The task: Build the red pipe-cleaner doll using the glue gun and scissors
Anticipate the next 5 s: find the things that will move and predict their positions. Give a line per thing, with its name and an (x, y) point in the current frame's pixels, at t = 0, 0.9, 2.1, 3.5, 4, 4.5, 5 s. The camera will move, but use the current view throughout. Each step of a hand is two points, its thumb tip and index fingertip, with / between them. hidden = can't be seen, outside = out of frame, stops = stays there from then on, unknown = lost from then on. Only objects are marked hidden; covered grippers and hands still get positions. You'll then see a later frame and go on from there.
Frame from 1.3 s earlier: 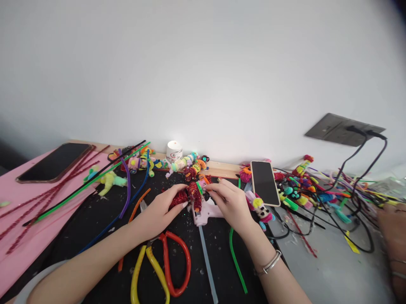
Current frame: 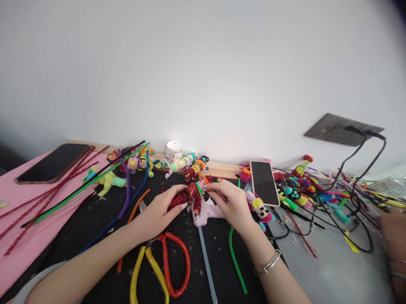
red pipe-cleaner doll: (192, 193) (192, 192) (192, 193) (192, 193) (192, 193) (190, 185) (166, 163)
left hand: (185, 202)/(189, 189) (184, 201)/(188, 189) (185, 203)/(189, 189) (183, 203)/(189, 190) (185, 203)/(189, 190) (183, 196)/(186, 183) (171, 178)/(170, 166)
right hand: (211, 191)/(204, 190) (210, 191)/(204, 190) (210, 192)/(204, 191) (210, 193)/(204, 191) (210, 193)/(204, 191) (214, 192)/(204, 183) (219, 189)/(216, 196)

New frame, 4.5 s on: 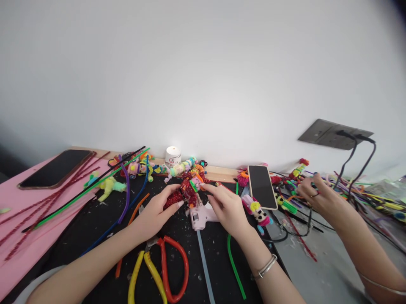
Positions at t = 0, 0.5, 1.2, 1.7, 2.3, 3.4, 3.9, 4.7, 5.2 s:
red pipe-cleaner doll: (188, 189) (162, 169) (178, 184) (182, 192) (182, 192) (161, 170) (167, 175) (173, 188) (176, 186)
left hand: (182, 200)/(184, 188) (169, 183)/(168, 170) (184, 201)/(180, 183) (185, 207)/(184, 187) (186, 207)/(184, 188) (168, 183)/(165, 173) (166, 183)/(163, 165) (166, 187)/(169, 176) (131, 176)/(129, 172)
right hand: (212, 195)/(202, 187) (216, 192)/(213, 199) (205, 208)/(197, 190) (201, 213)/(192, 194) (202, 214)/(192, 194) (213, 193)/(216, 199) (221, 189)/(215, 196) (219, 189)/(214, 196) (218, 190)/(214, 198)

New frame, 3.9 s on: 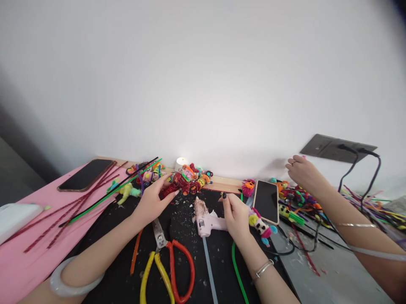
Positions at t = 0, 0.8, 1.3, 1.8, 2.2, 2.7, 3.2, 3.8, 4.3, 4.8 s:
red pipe-cleaner doll: (179, 182) (183, 194) stops
purple pipe cleaner: (143, 183) (143, 183) (143, 183) (141, 212) (153, 207) (194, 217) (203, 227) (214, 235) (227, 248) (225, 242)
left hand: (176, 190)/(173, 174) (176, 194)/(179, 184) (146, 184)/(143, 179) (144, 186)/(150, 179) (159, 181)/(159, 181) (183, 208)/(194, 200) (179, 191)/(177, 183) (182, 192)/(177, 185) (193, 209)/(191, 200) (189, 202)/(187, 197)
right hand: (225, 197)/(220, 204) (223, 197)/(218, 204) (222, 198)/(219, 206) (223, 198)/(219, 206) (220, 202)/(214, 203) (196, 225)/(186, 221) (194, 225)/(190, 216) (198, 219)/(193, 214) (202, 220)/(198, 224) (206, 216)/(200, 223)

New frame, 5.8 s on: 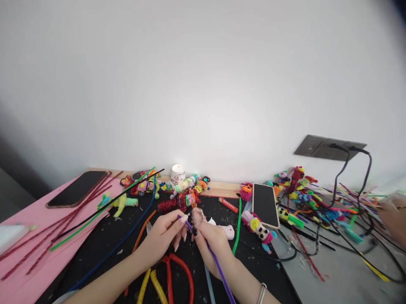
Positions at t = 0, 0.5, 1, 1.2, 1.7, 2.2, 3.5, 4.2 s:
purple pipe cleaner: (214, 256) (215, 252) (213, 244) (183, 240) (175, 241) (176, 243) (182, 244) (213, 258)
maroon, yellow and orange pipe-cleaner doll: (200, 186) (200, 186) (200, 186) (200, 186) (200, 185) (228, 176) (235, 181) (234, 180)
left hand: (188, 216)/(185, 233) (193, 218)/(190, 228) (188, 212)/(186, 219) (175, 203)/(174, 206) (176, 203)/(174, 207) (178, 205)/(175, 207) (178, 205)/(175, 208) (190, 217)/(188, 228)
right hand: (196, 232)/(192, 242) (200, 226)/(195, 235) (200, 225)/(196, 226) (223, 198)/(218, 191) (207, 187)/(199, 182) (230, 173)/(233, 170) (244, 179)/(241, 181) (200, 233)/(197, 241)

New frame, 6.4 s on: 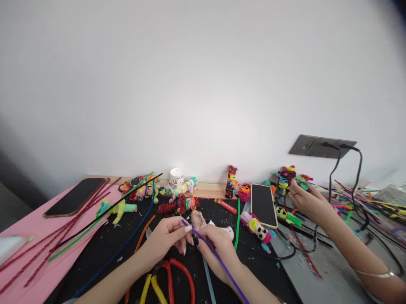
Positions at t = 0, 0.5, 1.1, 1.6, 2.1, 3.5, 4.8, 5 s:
purple pipe cleaner: (217, 257) (220, 258) (220, 258) (220, 258) (217, 257) (226, 252) (231, 265) (231, 264)
left hand: (195, 226)/(190, 238) (197, 231)/(194, 239) (196, 232)/(193, 241) (196, 231)/(192, 242) (195, 232)/(188, 240) (184, 226)/(178, 234) (191, 239)/(191, 248) (189, 239)/(192, 245)
right hand: (200, 238)/(197, 244) (201, 235)/(197, 246) (201, 235)/(198, 246) (202, 236)/(197, 247) (201, 237)/(199, 249) (211, 227)/(211, 246) (202, 235)/(201, 254) (206, 232)/(205, 252)

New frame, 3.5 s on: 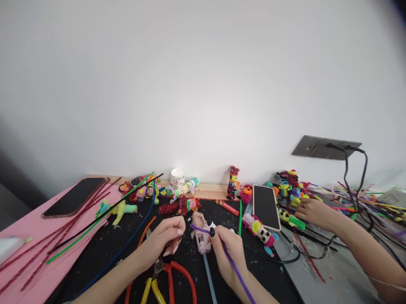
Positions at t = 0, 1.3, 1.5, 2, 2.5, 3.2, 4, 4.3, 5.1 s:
purple pipe cleaner: (228, 256) (233, 269) (234, 269) (236, 271) (231, 271) (248, 258) (223, 267) (226, 269) (247, 277)
left hand: (185, 229)/(179, 237) (193, 242)/(192, 251) (191, 242)/(193, 248) (184, 239)/(195, 242) (190, 242)/(196, 241) (188, 236)/(198, 228) (193, 226)/(194, 237) (197, 235)/(187, 249) (192, 230)/(178, 248)
right hand: (213, 230)/(213, 250) (204, 238)/(203, 258) (208, 235)/(206, 256) (241, 220)/(245, 238) (203, 237)/(202, 257) (208, 228)/(209, 253) (200, 244)/(198, 259) (199, 246)/(199, 261) (200, 246)/(200, 268)

